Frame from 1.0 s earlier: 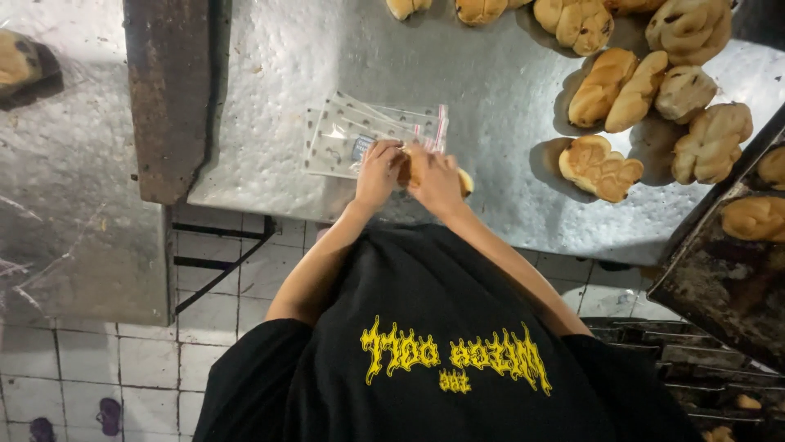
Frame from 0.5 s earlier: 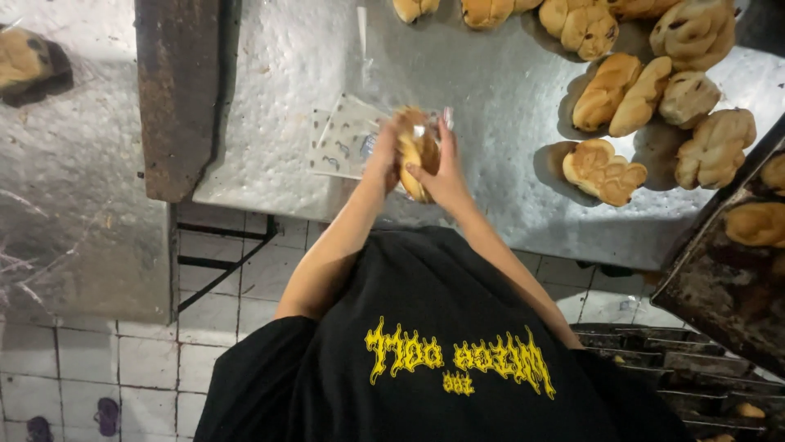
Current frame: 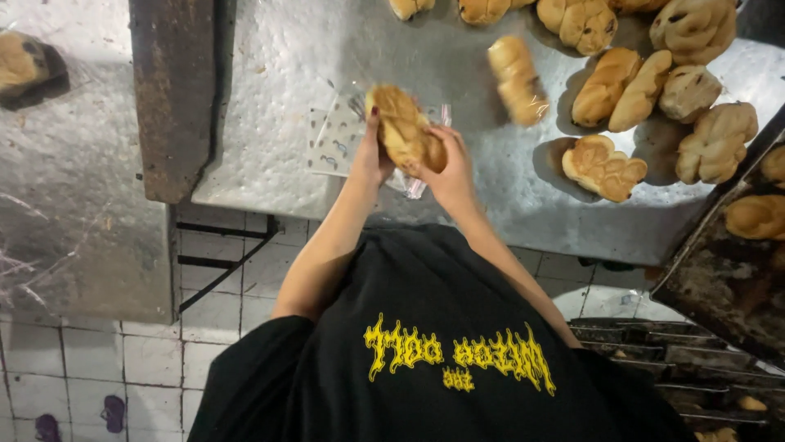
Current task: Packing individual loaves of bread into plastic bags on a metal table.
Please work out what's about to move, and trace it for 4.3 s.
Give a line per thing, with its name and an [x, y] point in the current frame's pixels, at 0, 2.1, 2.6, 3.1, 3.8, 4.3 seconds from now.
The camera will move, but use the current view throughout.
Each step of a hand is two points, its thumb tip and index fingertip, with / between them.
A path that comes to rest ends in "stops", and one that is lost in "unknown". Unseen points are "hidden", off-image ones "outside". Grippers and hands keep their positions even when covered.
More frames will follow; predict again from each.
golden braided bread loaf: hidden hidden [537, 98] [539, 96] [483, 169] [465, 165]
right hand: [412, 165]/[429, 131] [213, 54]/outside [520, 125]/[555, 89] [524, 102]/[578, 73] [487, 168]/[517, 144] [448, 175]/[464, 140]

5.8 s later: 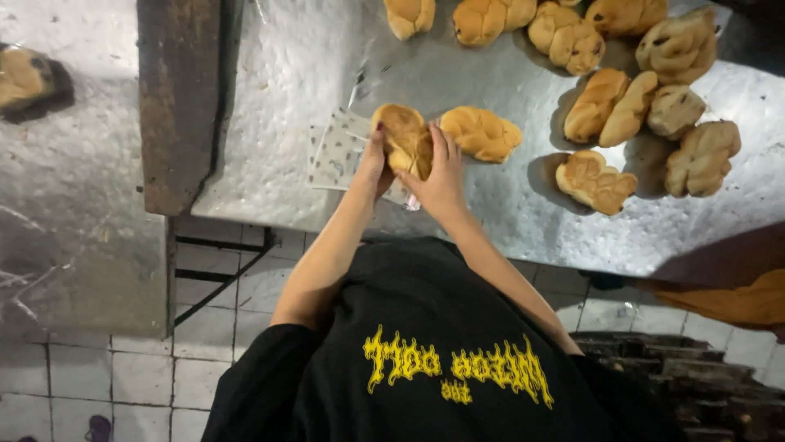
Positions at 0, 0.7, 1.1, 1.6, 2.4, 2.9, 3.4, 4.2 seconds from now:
golden braided bread loaf: [405, 141] [408, 127] [412, 114] [410, 114] [390, 102] [397, 102] [397, 95] [395, 91]
clear printed plastic bag: [392, 120] [395, 107] [402, 99] [398, 102] [372, 97] [388, 92] [389, 86] [393, 91]
left hand: [380, 122]/[401, 116] [396, 115]/[402, 105] [433, 124]/[437, 116] [395, 96]/[386, 80] [362, 93]/[339, 103] [385, 93]/[397, 79] [359, 92]/[397, 81] [417, 110]/[434, 120]
right hand: [397, 173]/[430, 122] [405, 160]/[442, 121] [420, 134]/[440, 108] [424, 133]/[423, 121] [404, 139]/[413, 136] [409, 141]/[433, 110] [410, 134]/[436, 97] [416, 133]/[430, 106]

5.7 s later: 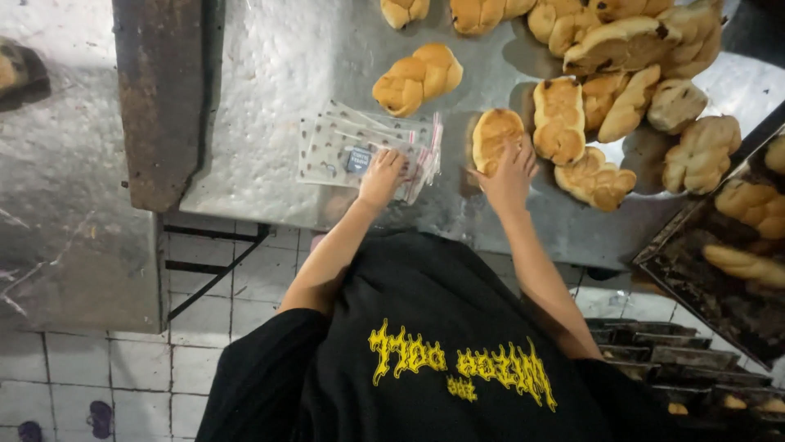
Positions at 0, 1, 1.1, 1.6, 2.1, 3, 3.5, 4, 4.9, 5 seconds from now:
golden braided bread loaf: [499, 142] [438, 178] [435, 178] [402, 152] [391, 129] [376, 140] hidden hidden hidden hidden
clear printed plastic bag: [368, 147] [361, 141] [361, 142] [381, 123] [383, 120] [378, 144] hidden hidden hidden hidden
golden braided bread loaf: hidden hidden hidden hidden [470, 147] [470, 147] [461, 153] [455, 171] [418, 184] [413, 178]
clear printed plastic bag: hidden hidden hidden hidden hidden hidden hidden [369, 151] [387, 144] [395, 141]
left hand: [402, 181]/[403, 160] [411, 174]/[408, 168] [413, 176]/[410, 168] [387, 117]/[404, 118] [374, 108]/[391, 108] [401, 156]/[402, 145] [138, 147]/[150, 120] [407, 173]/[405, 170] [400, 145]/[383, 137] [395, 134]/[407, 139]
right hand: [468, 170]/[508, 137] [416, 189]/[419, 145] [415, 189]/[408, 148] [394, 174]/[423, 137] [395, 175]/[431, 124] [410, 168]/[409, 154] [442, 155]/[491, 133] [440, 185]/[464, 147] [410, 186]/[428, 145] [402, 188]/[424, 139]

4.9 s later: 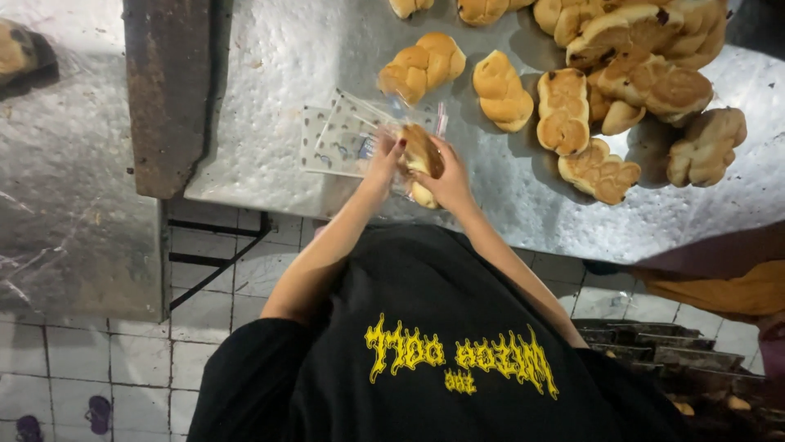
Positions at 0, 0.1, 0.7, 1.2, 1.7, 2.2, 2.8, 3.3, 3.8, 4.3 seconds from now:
golden braided bread loaf: [421, 163] [416, 156] [411, 118] [414, 119] [416, 110] [191, 65] hidden hidden hidden hidden
clear printed plastic bag: [390, 133] [399, 130] [399, 95] [408, 113] [411, 126] [183, 83] hidden hidden hidden hidden
golden braided bread loaf: [502, 91] [502, 91] [502, 91] [502, 91] [502, 91] [504, 81] [491, 101] [450, 138] [416, 147] [411, 146]
clear printed plastic bag: hidden hidden hidden hidden hidden hidden [378, 141] [360, 134] [355, 133] [392, 128]
left hand: [404, 134]/[386, 126] [398, 123]/[411, 130] [412, 125]/[421, 128] [420, 131]/[429, 135] [423, 146]/[394, 127] [201, 82]/[227, 73] [410, 171]/[411, 155] [390, 152]/[386, 146] [389, 141]/[387, 140] [396, 135]/[372, 122]
right hand: [412, 175]/[431, 134] [404, 176]/[427, 128] [415, 160]/[430, 129] [429, 153]/[441, 128] [432, 141]/[442, 123] [496, 109]/[513, 90] [483, 131]/[507, 101] [438, 162]/[461, 131] [419, 170]/[421, 132] [407, 157]/[418, 116]

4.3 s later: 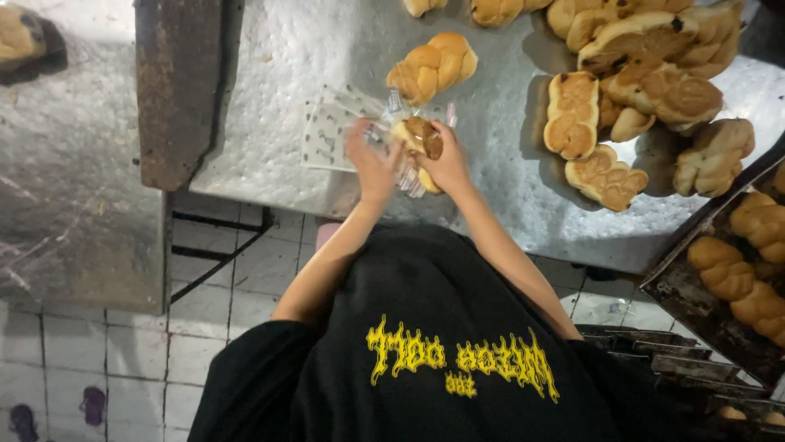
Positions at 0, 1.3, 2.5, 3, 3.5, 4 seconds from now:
golden braided bread loaf: hidden [474, 67] [424, 161] [424, 149] [424, 136] [422, 132]
clear printed plastic bag: hidden hidden [366, 127] [401, 116] [404, 105] [409, 112]
left hand: [404, 138]/[381, 123] [62, 53]/[101, 38] [407, 153]/[406, 151] [409, 130]/[373, 114] [410, 121]/[419, 115] [419, 118]/[423, 110]
right hand: [414, 160]/[426, 120] [466, 72]/[515, 60] [419, 179]/[422, 148] [415, 163]/[430, 126] [418, 143]/[439, 121] [415, 147]/[452, 101]

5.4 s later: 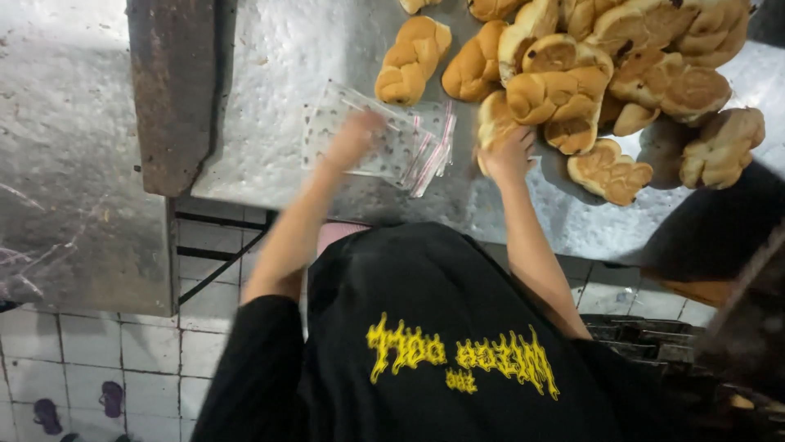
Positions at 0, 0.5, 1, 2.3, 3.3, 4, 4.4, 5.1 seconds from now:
golden braided bread loaf: [497, 128] [446, 155] [440, 169] [426, 145] [434, 125] [434, 126] [424, 117] [426, 101]
clear printed plastic bag: hidden [372, 137] [374, 133] [408, 108] [421, 91] [422, 62] [404, 84] [409, 80]
left hand: [369, 133]/[377, 119] [406, 159]/[402, 151] [407, 160]/[406, 156] [427, 129]/[434, 128] [423, 128]/[420, 128] [429, 149]/[418, 133] [414, 92]/[424, 83] [444, 115]/[439, 112]
right hand: [480, 146]/[528, 127] [438, 182]/[463, 135] [421, 184]/[434, 150] [421, 147]/[447, 119] [436, 144]/[456, 125] [442, 141]/[451, 128] [413, 156]/[446, 112] [431, 148]/[462, 111]

